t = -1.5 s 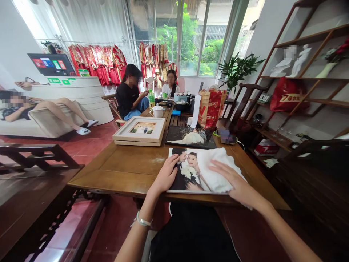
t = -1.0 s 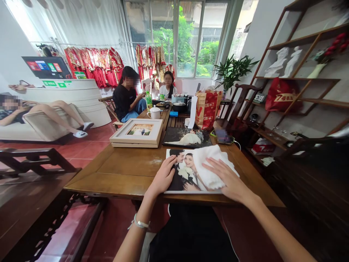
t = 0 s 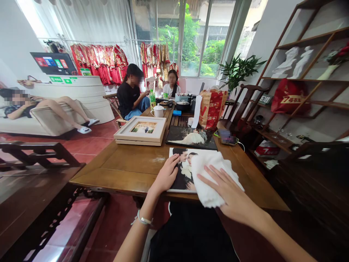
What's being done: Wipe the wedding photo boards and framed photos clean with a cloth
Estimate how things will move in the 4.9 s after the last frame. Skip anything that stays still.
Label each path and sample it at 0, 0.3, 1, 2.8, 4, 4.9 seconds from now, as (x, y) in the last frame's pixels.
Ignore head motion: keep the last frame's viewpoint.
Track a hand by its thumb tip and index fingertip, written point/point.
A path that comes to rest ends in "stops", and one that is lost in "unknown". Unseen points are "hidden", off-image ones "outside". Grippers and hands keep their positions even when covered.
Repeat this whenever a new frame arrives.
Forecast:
white cleaning cloth: (215, 178) (214, 171) (210, 196) (187, 149) (219, 157) (216, 163)
right hand: (223, 198)/(199, 176) (221, 190)/(199, 169) (224, 223)/(190, 193) (185, 153)/(180, 151) (228, 175)/(208, 159) (224, 180)/(204, 163)

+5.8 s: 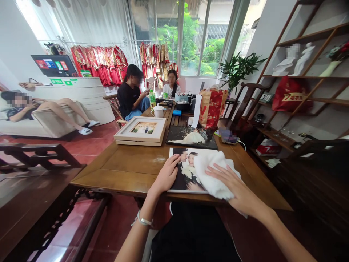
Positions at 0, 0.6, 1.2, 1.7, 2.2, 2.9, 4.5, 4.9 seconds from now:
white cleaning cloth: (218, 175) (214, 179) (206, 153) (215, 189) (200, 149) (214, 184) (185, 152) (218, 157)
right hand: (227, 193)/(206, 173) (224, 201)/(197, 178) (200, 166)/(193, 152) (223, 213)/(197, 188) (196, 158)/(189, 144) (216, 197)/(195, 176) (179, 146)/(176, 149) (211, 153)/(207, 153)

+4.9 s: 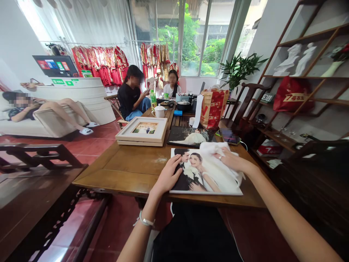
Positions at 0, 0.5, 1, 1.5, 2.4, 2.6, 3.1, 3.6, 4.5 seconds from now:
white cleaning cloth: (220, 158) (224, 185) (212, 155) (219, 178) (213, 168) (222, 192) (210, 154) (218, 195) (207, 176)
right hand: (213, 153)/(209, 153) (229, 203)/(206, 182) (208, 167)/(202, 152) (215, 195)/(203, 173) (213, 184)/(200, 166) (223, 212)/(206, 188) (198, 164)/(195, 150) (217, 217)/(199, 193) (201, 196)/(193, 173)

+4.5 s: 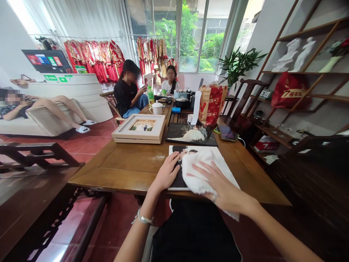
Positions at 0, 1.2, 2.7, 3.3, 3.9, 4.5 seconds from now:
white cleaning cloth: (206, 173) (198, 190) (220, 154) (225, 170) (221, 179) (211, 144)
right hand: (199, 193)/(191, 170) (180, 206)/(176, 176) (217, 150)/(210, 148) (213, 181)/(204, 162) (223, 195)/(205, 177) (206, 153)/(201, 142)

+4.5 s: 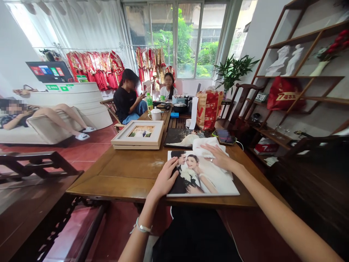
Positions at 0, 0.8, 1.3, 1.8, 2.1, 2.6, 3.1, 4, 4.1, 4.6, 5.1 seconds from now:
white cleaning cloth: (209, 149) (221, 181) (208, 155) (218, 186) (204, 151) (209, 196) (208, 175) (187, 153) (182, 153) (201, 148) (204, 198)
right hand: (205, 158)/(200, 147) (225, 195)/(205, 176) (205, 167)/(195, 155) (220, 201)/(201, 182) (199, 161)/(192, 150) (219, 225)/(188, 191) (195, 186)/(190, 163) (182, 151)/(182, 159) (176, 150)/(178, 159) (197, 147)/(194, 151) (213, 229)/(183, 193)

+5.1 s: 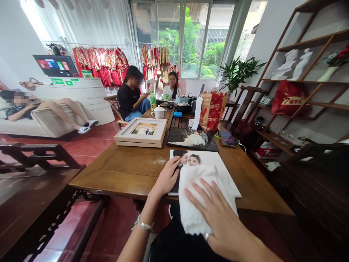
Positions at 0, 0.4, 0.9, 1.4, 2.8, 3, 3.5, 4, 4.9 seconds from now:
white cleaning cloth: (206, 198) (222, 169) (227, 178) (222, 165) (213, 150) (217, 166) (218, 177) (209, 166) (204, 157)
right hand: (214, 230)/(186, 192) (213, 172)/(205, 158) (225, 195)/(208, 173) (216, 174)/(205, 159) (206, 158)/(201, 148) (210, 179)/(201, 161) (214, 192)/(200, 172) (208, 181)/(193, 163) (199, 167)/(189, 152)

